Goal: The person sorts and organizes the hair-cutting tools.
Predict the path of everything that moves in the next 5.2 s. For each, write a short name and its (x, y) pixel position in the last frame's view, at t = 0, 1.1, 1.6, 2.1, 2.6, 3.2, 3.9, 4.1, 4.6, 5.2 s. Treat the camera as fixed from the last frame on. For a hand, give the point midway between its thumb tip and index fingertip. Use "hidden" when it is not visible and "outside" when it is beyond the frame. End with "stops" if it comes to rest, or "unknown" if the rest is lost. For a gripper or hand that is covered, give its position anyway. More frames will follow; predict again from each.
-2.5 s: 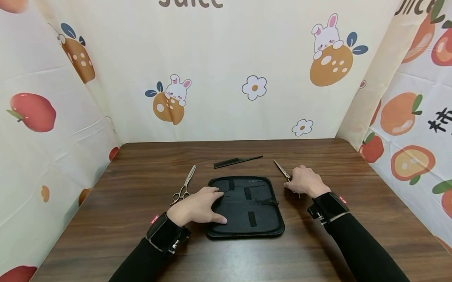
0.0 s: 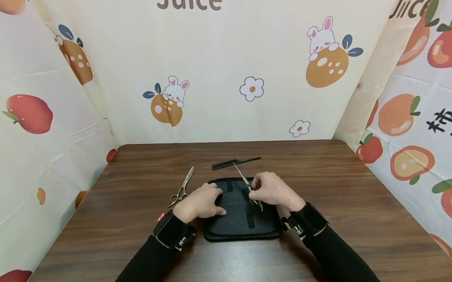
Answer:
silver hair-cutting scissors: (248, 184) (232, 185) (229, 183) (226, 185) (223, 183) (213, 170) (210, 179) (210, 183) (213, 185) (220, 185)
left hand: (225, 204) (229, 175) (226, 171) (225, 171) (225, 170) (218, 168) (210, 182) (209, 186) (211, 187) (221, 186)
right hand: (254, 193) (236, 194) (236, 191) (250, 201) (253, 208) stops

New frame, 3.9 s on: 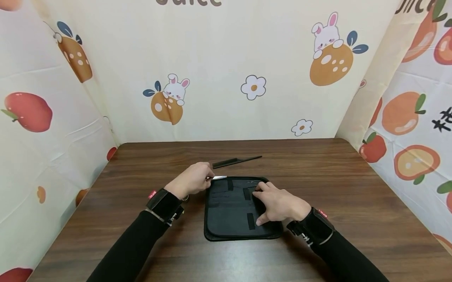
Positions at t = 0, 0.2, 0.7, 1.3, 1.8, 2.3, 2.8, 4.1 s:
silver hair-cutting scissors: (210, 179) (211, 182) (213, 185) (221, 184) (224, 184) (223, 185) (218, 184) (224, 184)
left hand: (210, 182) (209, 185) (211, 187) (222, 186) (225, 186) (222, 185) (213, 186) (220, 186)

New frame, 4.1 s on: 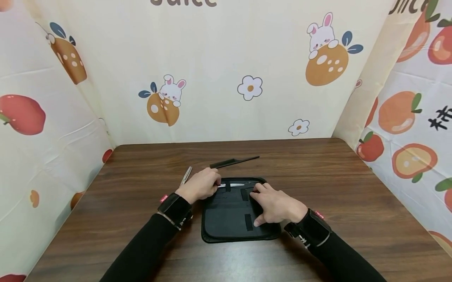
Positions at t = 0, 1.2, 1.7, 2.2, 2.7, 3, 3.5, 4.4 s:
silver hair-cutting scissors: (222, 186) (222, 186) (222, 186) (223, 185) (224, 185) (225, 186) (230, 185) (232, 186)

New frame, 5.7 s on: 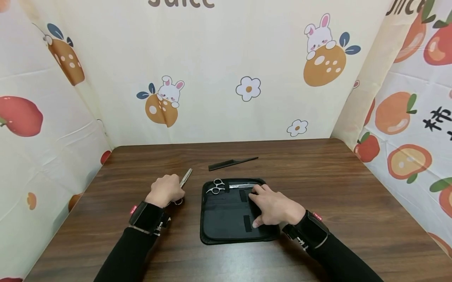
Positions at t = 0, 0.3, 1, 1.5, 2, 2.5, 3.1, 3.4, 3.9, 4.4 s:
silver thinning shears: (182, 183) (185, 186) (191, 182) (203, 178) (221, 182) (232, 184) (247, 188) (248, 188) (254, 183) (261, 178)
left hand: (177, 195) (180, 197) (188, 192) (200, 186) (219, 187) (230, 191) (245, 199) (247, 200) (238, 192) (224, 193)
right hand: (250, 212) (250, 212) (250, 212) (251, 210) (247, 194) (245, 184) (247, 178) (248, 178) (255, 173) (262, 168)

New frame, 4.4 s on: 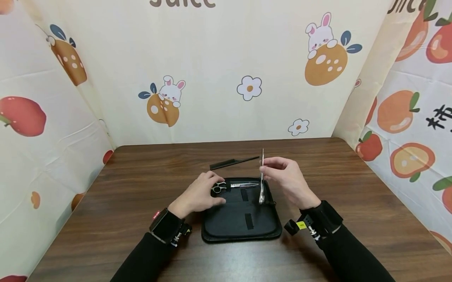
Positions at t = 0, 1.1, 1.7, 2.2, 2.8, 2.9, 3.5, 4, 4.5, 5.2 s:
silver thinning shears: (262, 177) (264, 175) (259, 183) (257, 189) (260, 192) (260, 192) (257, 194) (250, 194) (250, 194) (255, 194)
left hand: (225, 192) (224, 203) unknown
right hand: (263, 167) (261, 174) (256, 185) (257, 192) (261, 195) (261, 195) (257, 196) (250, 196) (249, 195) (257, 194)

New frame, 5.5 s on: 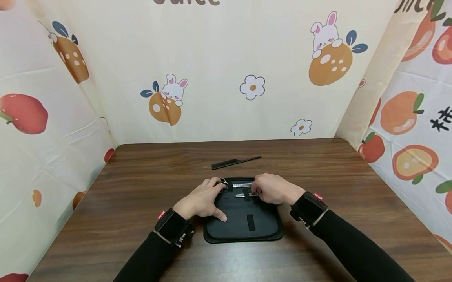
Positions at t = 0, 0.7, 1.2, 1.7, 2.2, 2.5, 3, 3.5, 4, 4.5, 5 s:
silver thinning shears: (256, 195) (252, 196) (254, 195) (253, 195) (252, 196) (250, 195) (247, 193) stops

